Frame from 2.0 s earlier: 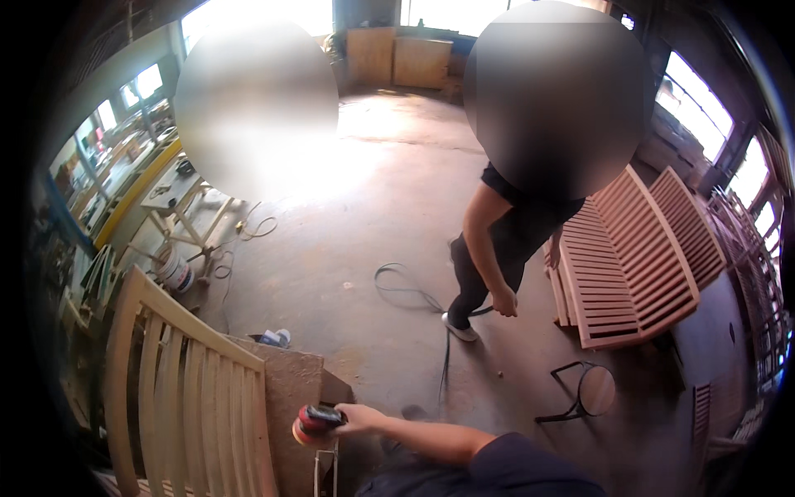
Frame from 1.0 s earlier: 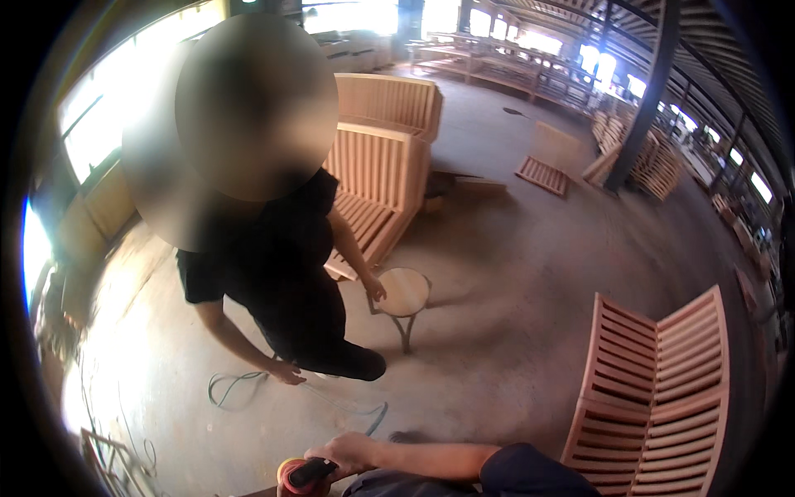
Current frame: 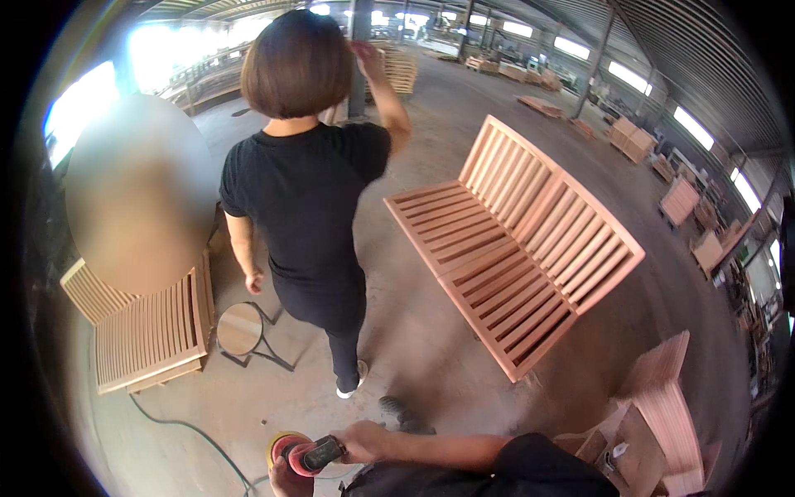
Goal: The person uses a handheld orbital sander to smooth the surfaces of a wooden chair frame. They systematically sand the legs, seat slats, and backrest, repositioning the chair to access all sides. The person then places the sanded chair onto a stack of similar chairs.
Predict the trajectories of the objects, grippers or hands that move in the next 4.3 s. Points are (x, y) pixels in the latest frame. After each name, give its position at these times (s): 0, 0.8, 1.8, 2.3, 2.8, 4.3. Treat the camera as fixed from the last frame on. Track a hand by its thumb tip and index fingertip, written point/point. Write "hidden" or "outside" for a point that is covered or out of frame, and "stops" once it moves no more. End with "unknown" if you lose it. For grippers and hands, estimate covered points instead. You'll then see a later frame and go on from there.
red orbital sander with yellow pad: (301, 456) (374, 313) (306, 303) hidden hidden (326, 244)
left hand: (279, 464)/(291, 438) (397, 354)/(376, 333) (320, 293)/(322, 307) (348, 206)/(345, 219) (351, 180)/(345, 191) (359, 249)/(349, 256)
right hand: (340, 461)/(331, 443) (380, 328)/(383, 300) (447, 182)/(458, 188) (468, 161)/(479, 169) (468, 165)/(478, 167) (331, 248)/(328, 250)

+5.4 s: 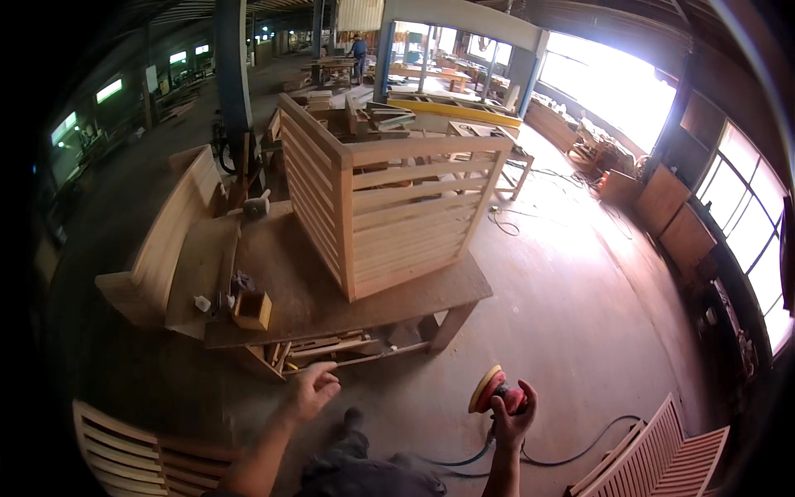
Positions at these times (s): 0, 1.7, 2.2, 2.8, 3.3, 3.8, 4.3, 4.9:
red orbital sander with yellow pad: (497, 394) (336, 193) (336, 202) (339, 196) (338, 209) (337, 181) (339, 200) (335, 191)
slatted wooden chair frame: (379, 211) (396, 182) stops
left hand: (338, 386)/(334, 366) (347, 132)/(326, 152) stops
right hand: (492, 399)/(520, 383) (324, 214)/(338, 195) (325, 221)/(337, 202) (327, 215)/(340, 199) (326, 227)/(338, 210) (325, 204)/(335, 185) (325, 217)/(341, 202) (323, 212)/(338, 195)

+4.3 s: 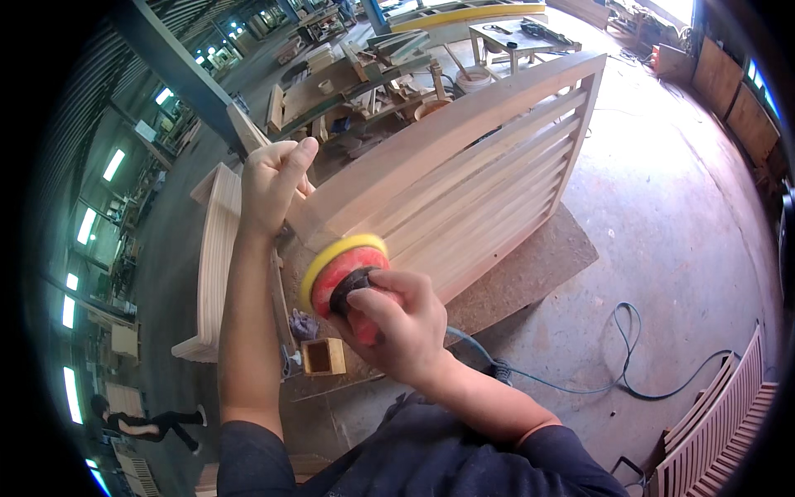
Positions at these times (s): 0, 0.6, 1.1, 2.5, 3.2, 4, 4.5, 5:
red orbital sander with yellow pad: (349, 282) (337, 276) (346, 291) (585, 199) (605, 197) (595, 230) (584, 218) (605, 220)
slatted wooden chair frame: (447, 186) (444, 188) (446, 192) (494, 163) (489, 162) (482, 169) (481, 163) (479, 185)
left hand: (310, 139)/(296, 183) (311, 138)/(298, 184) (310, 139)/(298, 184) (382, 172)/(337, 205) (452, 148)/(354, 186) (425, 163)/(338, 184) (432, 159)/(341, 207) (483, 188)/(386, 223)
right hand: (342, 316)/(351, 296) (333, 316)/(340, 294) (340, 326)/(343, 304) (547, 236)/(562, 207) (582, 229)/(584, 206) (580, 258)/(579, 240) (569, 248)/(568, 226) (596, 188)/(598, 180)

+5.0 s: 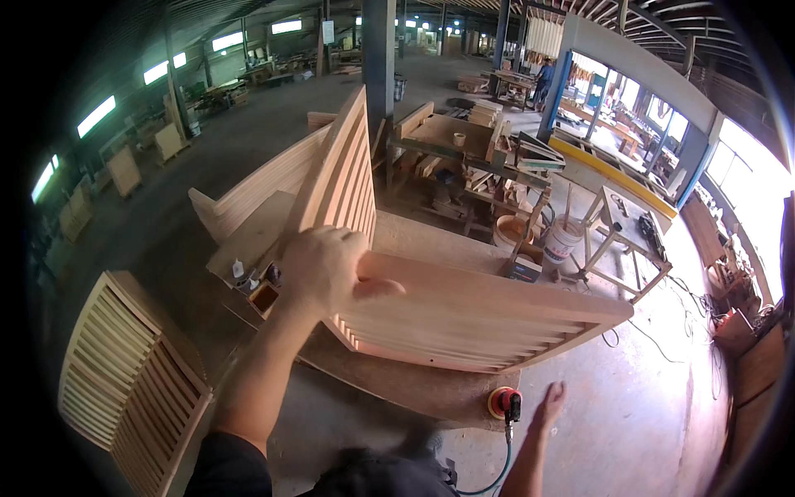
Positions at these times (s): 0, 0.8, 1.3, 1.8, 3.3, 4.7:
red orbital sander with yellow pad: (506, 404) (506, 404) (506, 404) (506, 404) (520, 360) (133, 268)
slatted wooden chair frame: (410, 292) (356, 363) (374, 364) (383, 364) (313, 296) (288, 322)
left hand: (404, 293)/(344, 263) (279, 221)/(278, 209) (275, 333)/(267, 303) (396, 394)/(358, 343) (266, 341)/(264, 341) (288, 346)/(282, 336)
right hand: (552, 384)/(562, 380) (610, 429)/(599, 428) (613, 279)/(604, 273) (575, 316)/(577, 311) (534, 355)/(540, 333) (179, 271)/(190, 251)

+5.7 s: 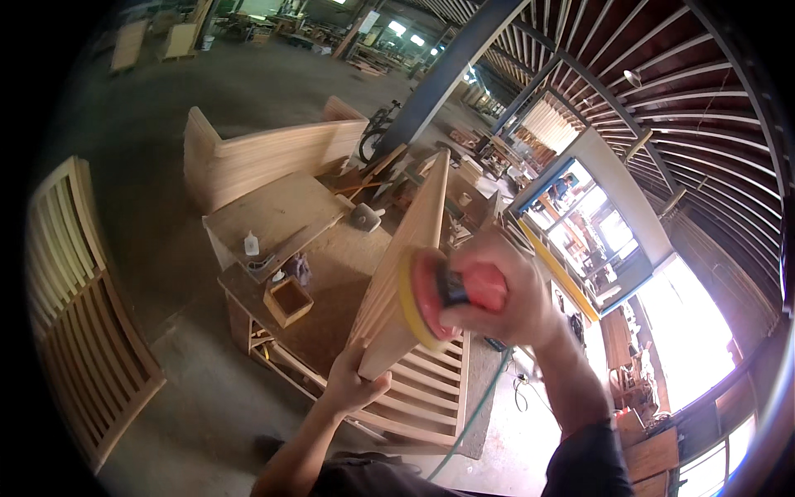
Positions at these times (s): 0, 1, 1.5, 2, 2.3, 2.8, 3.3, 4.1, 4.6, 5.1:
red orbital sander with yellow pad: (441, 293) (404, 295) (442, 305) (546, 347) (518, 367) (446, 303) (407, 309) (507, 340) (444, 395) (474, 419)
slatted wooden chair frame: (404, 342) (413, 363) (422, 357) (398, 358) (395, 364) (410, 356) (417, 349) (419, 302) (446, 341) (438, 342)
left hand: (384, 370)/(378, 362) (377, 363)/(371, 360) (381, 362)/(378, 355) (369, 359)/(370, 351) (370, 362)/(370, 343) (369, 367)/(367, 361) (374, 363)/(374, 357) (361, 375)/(361, 362) (371, 368)/(355, 316) (370, 280)/(358, 240)
right hand: (444, 322)/(459, 267) (380, 305)/(375, 259) (372, 319)/(362, 281) (412, 352)/(455, 312) (403, 362)/(444, 326) (377, 320)/(364, 275) (358, 319)/(352, 301) (409, 354)/(443, 324) (396, 406)/(403, 374) (438, 432)/(453, 408)

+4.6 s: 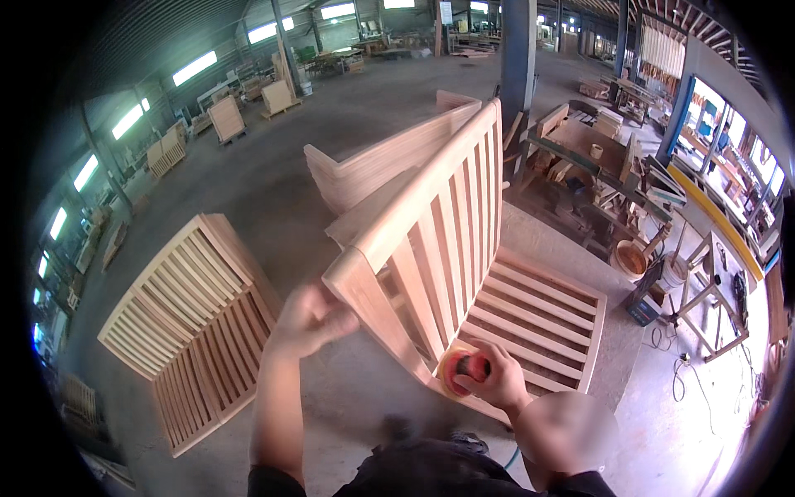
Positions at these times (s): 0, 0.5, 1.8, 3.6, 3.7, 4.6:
red orbital sander with yellow pad: (466, 369) (535, 413) (548, 411) (428, 168) (419, 175) (345, 202)
slatted wooden chair frame: (466, 304) (490, 309) (500, 319) (439, 274) (439, 270) (440, 293)
left hand: (354, 321)/(357, 278) (373, 246)/(371, 214) (311, 292)/(321, 302) (555, 338)/(561, 302) (555, 342)/(559, 308) (548, 312)/(538, 272)
right hand: (461, 381)/(475, 347) (528, 421)/(556, 394) (560, 395)/(548, 399) (418, 142)/(426, 141) (410, 146)/(417, 149) (357, 200)/(345, 179)

